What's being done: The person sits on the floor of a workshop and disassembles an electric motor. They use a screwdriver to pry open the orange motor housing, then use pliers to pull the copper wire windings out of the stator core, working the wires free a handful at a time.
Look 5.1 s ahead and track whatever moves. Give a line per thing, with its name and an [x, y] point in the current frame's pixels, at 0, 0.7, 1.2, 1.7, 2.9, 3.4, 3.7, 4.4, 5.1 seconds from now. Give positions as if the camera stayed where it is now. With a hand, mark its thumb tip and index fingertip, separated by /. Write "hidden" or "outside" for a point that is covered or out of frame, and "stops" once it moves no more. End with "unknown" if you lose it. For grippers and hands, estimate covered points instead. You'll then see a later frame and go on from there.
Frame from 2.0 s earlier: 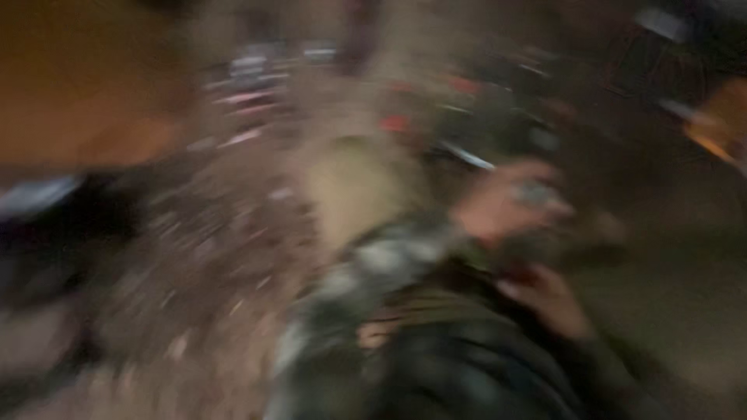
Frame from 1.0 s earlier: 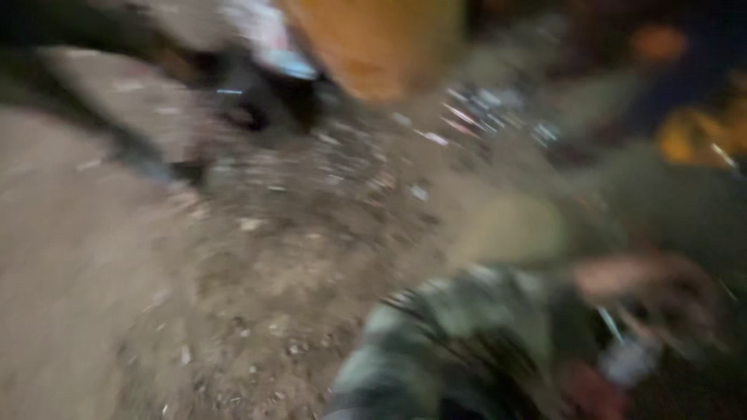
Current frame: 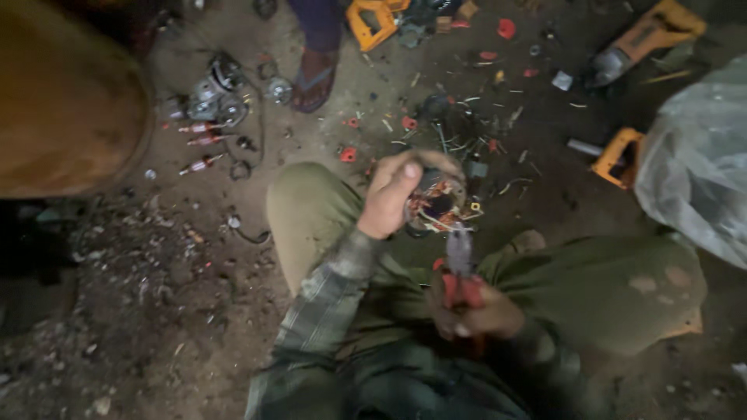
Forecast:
motor stator with copper windings: [437, 201] [420, 210] [430, 211] [442, 221] [428, 235] [432, 216] [422, 193] [433, 203] [438, 205]
red-handled pliers: [460, 275] [450, 281] [452, 269] [450, 279] [435, 305] [462, 284] stops
left hand: [407, 162]/[446, 168] [388, 157]/[440, 178] [439, 205]/[440, 187] [465, 231]/[457, 199] [423, 204]/[450, 219] [411, 180]/[436, 187] [397, 163]/[430, 168] [436, 187]/[447, 176] [442, 194]/[447, 178]
right hand: [462, 331]/[445, 306] [456, 325]/[439, 301] [459, 298]/[447, 268] [452, 301]/[452, 279] [441, 360]/[423, 326] [468, 329]/[452, 299] [448, 318]/[446, 297] [472, 319]/[461, 276] [467, 319]/[464, 274]

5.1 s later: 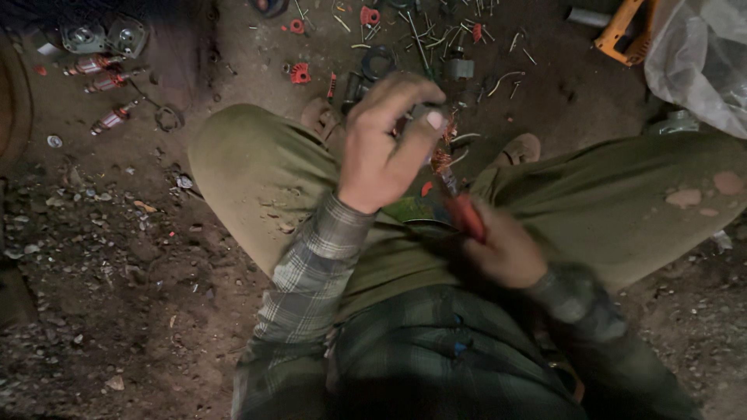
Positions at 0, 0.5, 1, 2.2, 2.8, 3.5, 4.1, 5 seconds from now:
motor stator with copper windings: [427, 135] [412, 138] [412, 143] [435, 163] [433, 146] [404, 171] [385, 117] [400, 115]
red-handled pliers: [459, 205] [450, 223] [448, 232] [472, 209] [460, 205] [435, 249] [484, 206] [463, 179]
left hand: [431, 120]/[435, 97] [390, 107]/[424, 99] [402, 107]/[448, 123] [441, 146]/[452, 125] [438, 141]/[446, 114] [407, 137]/[447, 156] [351, 76]/[393, 66] [390, 82]/[410, 73]
right hand: [466, 246]/[458, 200] [467, 301]/[437, 252] [499, 295]/[453, 282] [493, 253]/[474, 197] [466, 239]/[457, 191] [458, 309]/[439, 279] [476, 273]/[453, 234] [486, 226]/[469, 192]

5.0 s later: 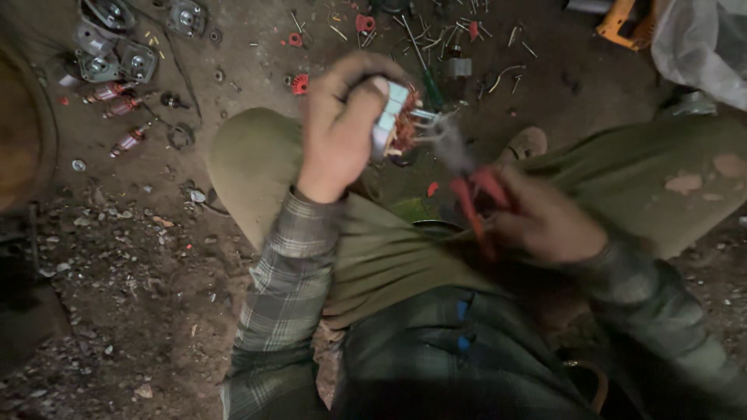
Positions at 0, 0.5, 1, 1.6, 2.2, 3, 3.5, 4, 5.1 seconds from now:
motor stator with copper windings: [394, 118] [415, 154] [425, 174] [407, 173] [426, 186] [416, 178] [399, 174] [395, 166] [475, 123]
red-handled pliers: [466, 177] [450, 218] [447, 228] [444, 232] [446, 235] [444, 236] [453, 251] [462, 233] [466, 173]
left hand: [381, 86]/[401, 77] [409, 127]/[416, 122] [421, 158]/[425, 145] [395, 149]/[413, 139] [416, 169]/[424, 156] [405, 160]/[413, 150] [380, 149]/[411, 144] [386, 144]/[407, 132] [469, 119]/[474, 106]
right hand: [491, 224]/[472, 190] [470, 257]/[465, 224] [466, 264]/[460, 234] [461, 263]/[458, 240] [460, 263]/[453, 241] [432, 276]/[440, 251] [474, 293]/[448, 279] [478, 269]/[459, 242] [469, 209]/[465, 185]

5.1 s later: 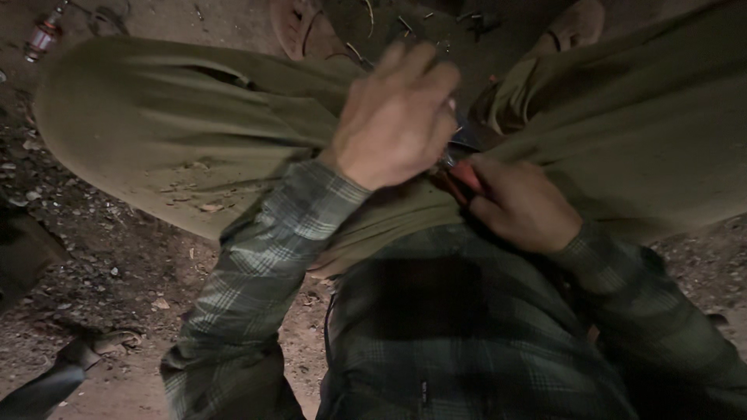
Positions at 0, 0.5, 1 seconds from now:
motor stator with copper windings: [446, 117] [403, 208] [381, 200]
red-handled pliers: [459, 174] [468, 258] [464, 251]
left hand: [437, 114]/[439, 97] [380, 185]/[397, 173] [348, 178]/[382, 161]
right hand: [472, 215]/[461, 188] [467, 286]/[461, 246] [467, 286]/[457, 256]

